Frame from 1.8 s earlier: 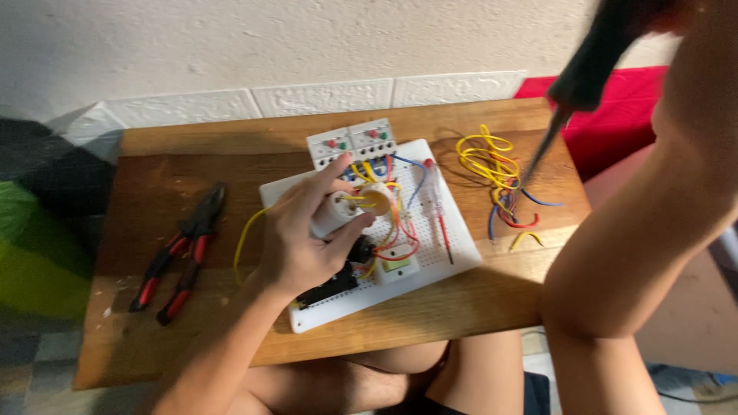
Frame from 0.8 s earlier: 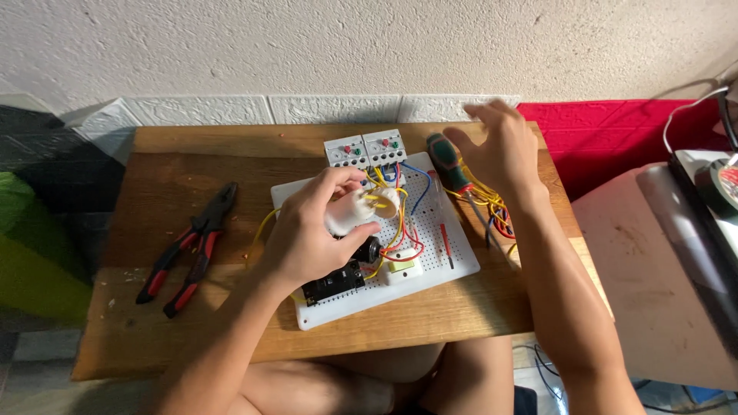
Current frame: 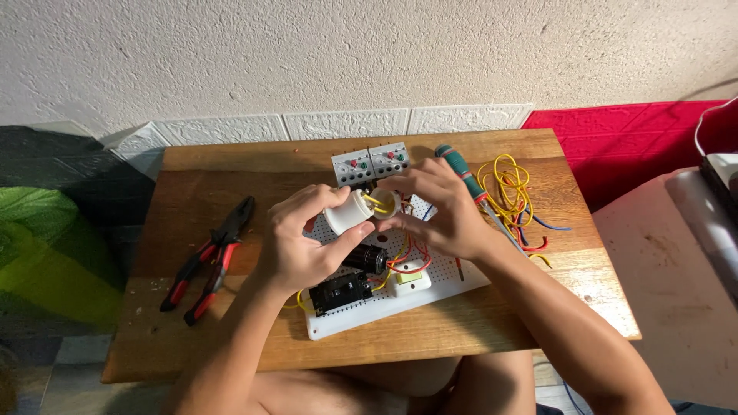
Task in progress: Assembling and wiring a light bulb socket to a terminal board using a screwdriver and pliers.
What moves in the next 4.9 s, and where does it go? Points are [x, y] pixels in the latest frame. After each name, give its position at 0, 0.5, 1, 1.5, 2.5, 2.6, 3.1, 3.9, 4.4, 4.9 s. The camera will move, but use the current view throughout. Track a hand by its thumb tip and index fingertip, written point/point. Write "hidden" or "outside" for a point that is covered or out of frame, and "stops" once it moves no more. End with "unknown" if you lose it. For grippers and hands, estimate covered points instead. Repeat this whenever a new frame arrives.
white bulb socket body: [347, 213] [348, 215] [348, 216] [348, 221] [352, 229] [350, 229] [347, 232] [347, 222] [344, 223] [338, 228]
white bulb socket cap: [385, 204] [383, 208] [384, 213] [383, 219] [379, 218] [377, 221] [370, 221] [379, 208] [375, 211] [367, 220]
left hand: [367, 225]/[351, 203] [366, 221]/[356, 203] [362, 221]/[359, 204] [364, 227]/[365, 198] [384, 232]/[374, 207] [382, 231]/[371, 207] [385, 230]/[363, 209] [372, 232]/[357, 197] [362, 229]/[360, 201] [353, 235]/[357, 206]
right hand: [378, 222]/[380, 187] [375, 222]/[378, 193] [377, 233]/[392, 207] [373, 240]/[379, 213] [391, 213]/[377, 197] [386, 213]/[375, 201] [385, 211]/[375, 205] [375, 219]/[377, 189] [371, 229]/[372, 184] [367, 232]/[363, 193]

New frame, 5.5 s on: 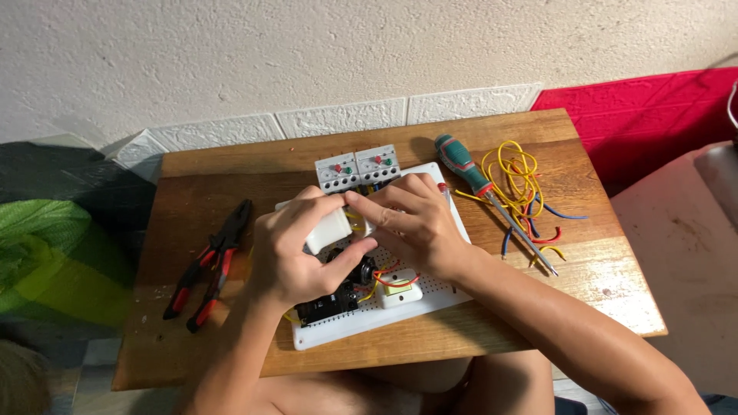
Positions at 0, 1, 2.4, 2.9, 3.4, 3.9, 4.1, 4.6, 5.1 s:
left hand: [372, 238]/[351, 206] [377, 238]/[364, 210] [350, 239]/[347, 189] [353, 248]/[347, 188] [349, 247]/[350, 189] [376, 259]/[363, 203] [368, 247]/[358, 200] [344, 236]/[347, 211] [342, 237]/[353, 215]
right hand: [362, 228]/[351, 197] [373, 235]/[359, 206] [370, 238]/[342, 199] [366, 246]/[363, 209] [371, 227]/[346, 209] [364, 238]/[360, 214] [367, 237]/[357, 211] [366, 236]/[344, 214] [363, 242]/[356, 225]

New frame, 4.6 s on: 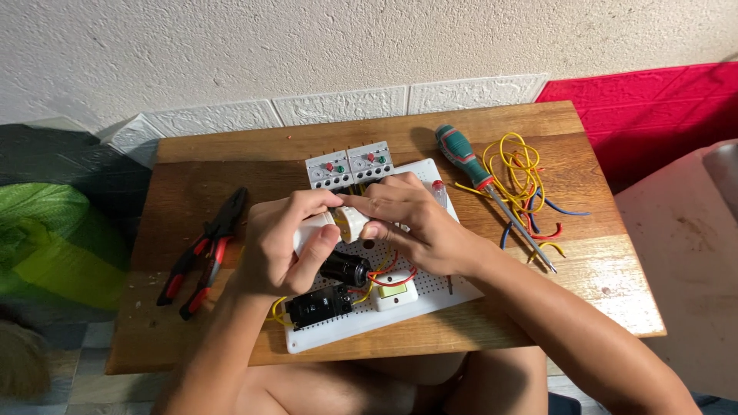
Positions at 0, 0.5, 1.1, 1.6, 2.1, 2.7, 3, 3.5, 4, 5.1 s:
left hand: [337, 227]/[342, 202] [335, 229]/[348, 205] [359, 234]/[351, 208] [355, 235]/[343, 206] [318, 221]/[337, 171] [315, 222]/[311, 153] [324, 226]/[306, 154] [328, 234]/[333, 164] [324, 229]/[315, 154] [325, 225]/[322, 155]
right hand: [360, 227]/[339, 205] [358, 234]/[351, 216] [363, 227]/[353, 215] [359, 221]/[359, 217] [360, 226]/[348, 221] [357, 225]/[348, 216] [354, 241]/[349, 213] [359, 244]/[350, 218] [352, 247]/[344, 213] [345, 250]/[343, 217]

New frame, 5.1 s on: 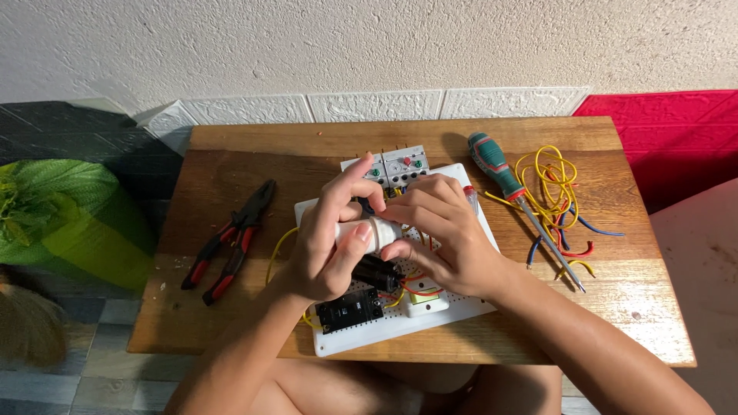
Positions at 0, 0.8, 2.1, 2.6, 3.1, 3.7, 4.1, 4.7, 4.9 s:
left hand: [362, 227]/[365, 157] [366, 228]/[375, 170] [365, 234]/[368, 180] [374, 227]/[372, 180] [373, 226]/[354, 186] [351, 216]/[364, 226] [353, 208]/[366, 225] [364, 248]/[375, 223] [354, 215]/[372, 194]
right hand: [379, 253]/[378, 220] [387, 263]/[384, 216] [388, 262]/[379, 217] outside outside [382, 262]/[387, 218] [375, 255]/[380, 213] [381, 242]/[369, 232] [368, 265]/[373, 209]

